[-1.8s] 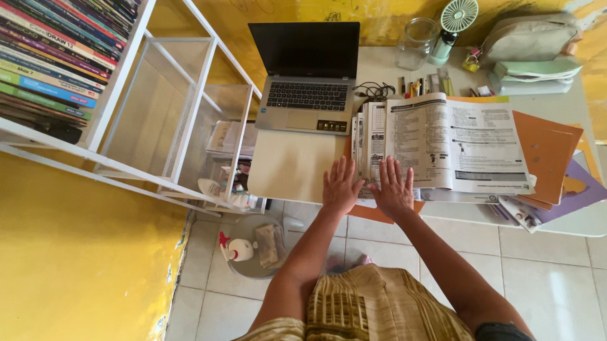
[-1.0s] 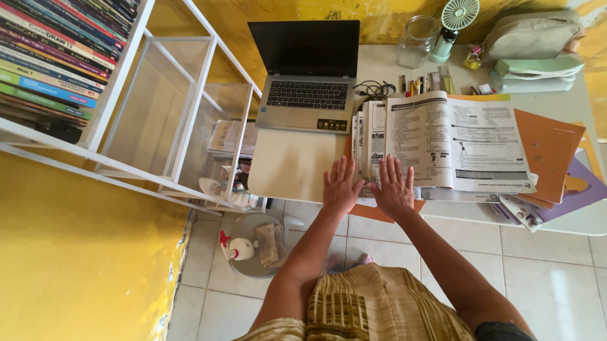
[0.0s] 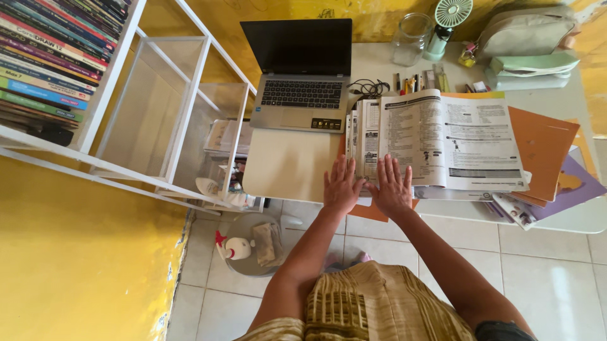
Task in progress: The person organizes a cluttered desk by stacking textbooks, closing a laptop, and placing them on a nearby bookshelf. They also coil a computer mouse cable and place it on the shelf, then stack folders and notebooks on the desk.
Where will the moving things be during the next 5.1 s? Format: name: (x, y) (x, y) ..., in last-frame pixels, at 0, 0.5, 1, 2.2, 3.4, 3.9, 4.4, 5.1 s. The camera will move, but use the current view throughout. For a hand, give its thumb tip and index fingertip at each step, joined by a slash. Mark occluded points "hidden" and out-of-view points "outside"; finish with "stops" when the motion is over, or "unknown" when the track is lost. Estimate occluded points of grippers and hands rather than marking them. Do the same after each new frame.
white and red sports textbook: (448, 141) (448, 141) (450, 140) (442, 120) (472, 121) (473, 112) (475, 115) (499, 102)
green Pancasila textbook: (371, 134) (371, 134) (371, 134) (371, 134) (391, 149) (392, 152) (399, 156) (407, 150)
left hand: (364, 179)/(351, 158) (370, 183)/(357, 165) (385, 172)/(374, 160) (383, 155)/(381, 160) (390, 169)/(381, 161) (367, 171)/(341, 154) (355, 167)/(347, 167) (379, 150)/(380, 151)
right hand: (366, 183)/(382, 159) (376, 190)/(390, 163) (416, 190)/(414, 157) (406, 198)/(409, 164) (457, 190)/(443, 199) (421, 181)/(429, 162) (435, 178)/(441, 155) (438, 178)/(433, 164)

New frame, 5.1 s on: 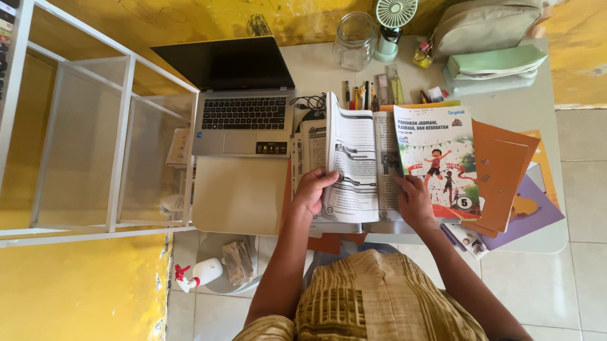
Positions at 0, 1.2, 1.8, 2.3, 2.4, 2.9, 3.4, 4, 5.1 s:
white and red sports textbook: (437, 162) (437, 162) (437, 162) (437, 162) (437, 162) (437, 162) (426, 147) (359, 166) (235, 208)
green Pancasila textbook: (370, 166) (379, 168) (376, 166) (410, 158) (412, 161) (401, 159) (370, 167) (397, 127) (264, 174)
left hand: (339, 173)/(341, 173) (367, 172)/(369, 176) (329, 176)/(323, 177) (380, 174)/(378, 177) (380, 179)/(372, 175) (362, 169)/(362, 170) (341, 184)/(340, 179) (350, 185)/(344, 178) (238, 228)/(227, 216)
right hand: (403, 192)/(397, 177) (424, 193)/(422, 179) (424, 192)/(421, 183) (422, 197)/(425, 182) (426, 193)/(429, 177) (432, 190)/(433, 179) (416, 189)/(412, 166) (391, 181)/(406, 158) (279, 213)/(278, 193)

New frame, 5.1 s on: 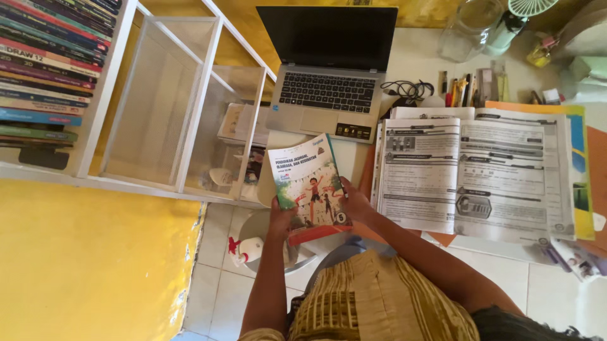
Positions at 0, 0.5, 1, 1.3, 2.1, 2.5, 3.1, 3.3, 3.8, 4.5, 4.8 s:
yellow Matematika textbook: (459, 174) (459, 174) (452, 166) (449, 163) (484, 172) (479, 170) (514, 177) (524, 177) (528, 175) outside outside
blue textbook with children on the cover: (432, 113) (432, 113) (432, 113) (432, 113) (432, 113) (432, 113) (439, 160) (441, 159) (493, 151) (478, 166) (497, 169)
left hand: (297, 208)/(286, 194) (293, 201)/(274, 189) (377, 185)/(369, 181) (383, 179)/(378, 181) (446, 189)/(439, 182) (408, 181)/(396, 165) (380, 179)/(372, 171) (386, 172)/(380, 166) (471, 175)/(465, 172) (393, 163)/(396, 166) (427, 168)/(427, 168)
right hand: (343, 199)/(343, 177) (380, 211)/(378, 184) (410, 226)/(409, 198) (412, 225)/(414, 198) (504, 212)/(509, 203) (506, 208)/(520, 197) (540, 213)/(557, 204) (552, 215)/(570, 205) (557, 217)/(568, 205) outside outside

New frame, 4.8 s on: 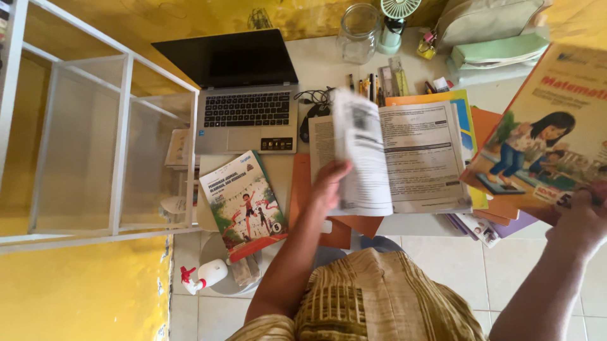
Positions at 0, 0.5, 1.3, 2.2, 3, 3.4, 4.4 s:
yellow Matematika textbook: (548, 133) (544, 133) (436, 140) (369, 157) (299, 153) (247, 196) (245, 205)
blue textbook with children on the cover: (389, 156) (412, 154) (373, 156) (374, 137) (296, 156) (267, 163) (269, 177)
purple Seni Rupa textbook: (322, 152) (322, 152) (322, 152) (322, 152) (322, 152) (322, 152) (348, 154)
left hand: (347, 164)/(352, 164) (386, 158)/(399, 165) (364, 181)/(358, 168) (345, 172)/(340, 162) (269, 180)/(260, 174) (234, 213)/(220, 210) (324, 184)/(315, 178)
right hand: (579, 195)/(585, 190) (562, 193)/(586, 184) (467, 175)/(471, 164) (396, 169)/(398, 159) (334, 180)/(337, 169) (276, 201)/(274, 180) (379, 182)/(383, 163)

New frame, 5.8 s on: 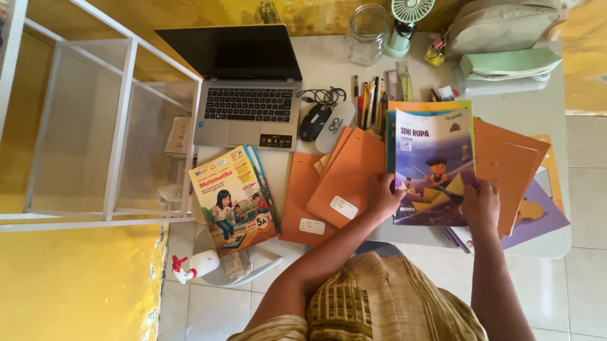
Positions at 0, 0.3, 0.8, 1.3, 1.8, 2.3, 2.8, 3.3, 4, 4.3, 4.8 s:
purple Seni Rupa textbook: (434, 167) (429, 163) (448, 162) (461, 160) (442, 162) (364, 169) (341, 173) (321, 161) (240, 192) (250, 190) (319, 178)
blue and yellow Muatan Lokal textbook: (392, 147) (395, 153) (399, 163) (409, 160) (395, 161) (312, 173) (290, 182) (312, 179) stops
thin orange and yellow book: (419, 105) (419, 105) (387, 151) (390, 155) (383, 151) (307, 159) (287, 167) (294, 151) (304, 128) stops
left hand: (405, 191)/(401, 183) (399, 182)/(391, 170) (398, 182)/(389, 169) (392, 178)/(383, 167) (403, 184)/(389, 167) (318, 201)/(313, 181) (300, 200)/(295, 190) (214, 207)/(201, 205) (221, 207)/(222, 202) (217, 206)/(226, 185) (285, 196)/(283, 180)
right hand: (469, 187)/(477, 181) (457, 186)/(479, 175) (478, 189)/(489, 181) (487, 189)/(500, 182) (471, 193)/(485, 179) (382, 194)/(390, 174) (364, 190)/(369, 181) (339, 181)/(342, 175) (261, 204)/(272, 179) (271, 195)/(286, 181) (347, 180)/(348, 173)

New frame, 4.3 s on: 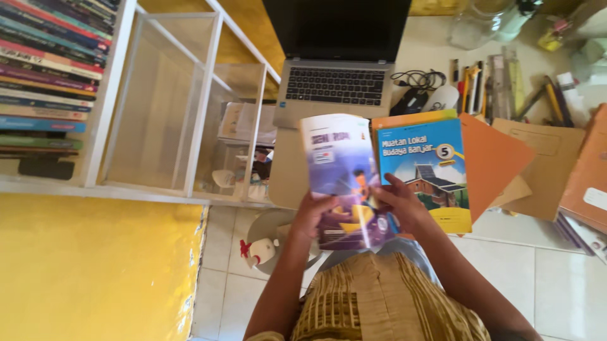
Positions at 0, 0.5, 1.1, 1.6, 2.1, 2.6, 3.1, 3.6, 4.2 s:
purple Seni Rupa textbook: (347, 182) (422, 175) (411, 178) (416, 185) (376, 190) (333, 184) (328, 180) (324, 177) (339, 172)
blue and yellow Muatan Lokal textbook: (425, 172) (425, 172) (425, 172) (438, 119) (401, 138) hidden hidden hidden hidden
thin orange and yellow book: (413, 118) (413, 118) (413, 118) (401, 121) (376, 136) (316, 164) (314, 159) (317, 153) (331, 148)
left hand: (338, 196)/(339, 174) (401, 191)/(392, 174) (388, 182)/(374, 174) (395, 186)/(384, 170) (345, 203)/(336, 177) (307, 194)/(299, 181) (311, 191)/(292, 171) (310, 190)/(275, 163) (319, 184)/(301, 172)
right hand: (377, 189)/(385, 175) (464, 180)/(462, 172) (443, 182)/(469, 169) (445, 182)/(447, 175) (406, 195)/(404, 178) (364, 179)/(360, 159) (355, 174)/(354, 162) (350, 179)/(358, 132) (362, 170)/(362, 165)

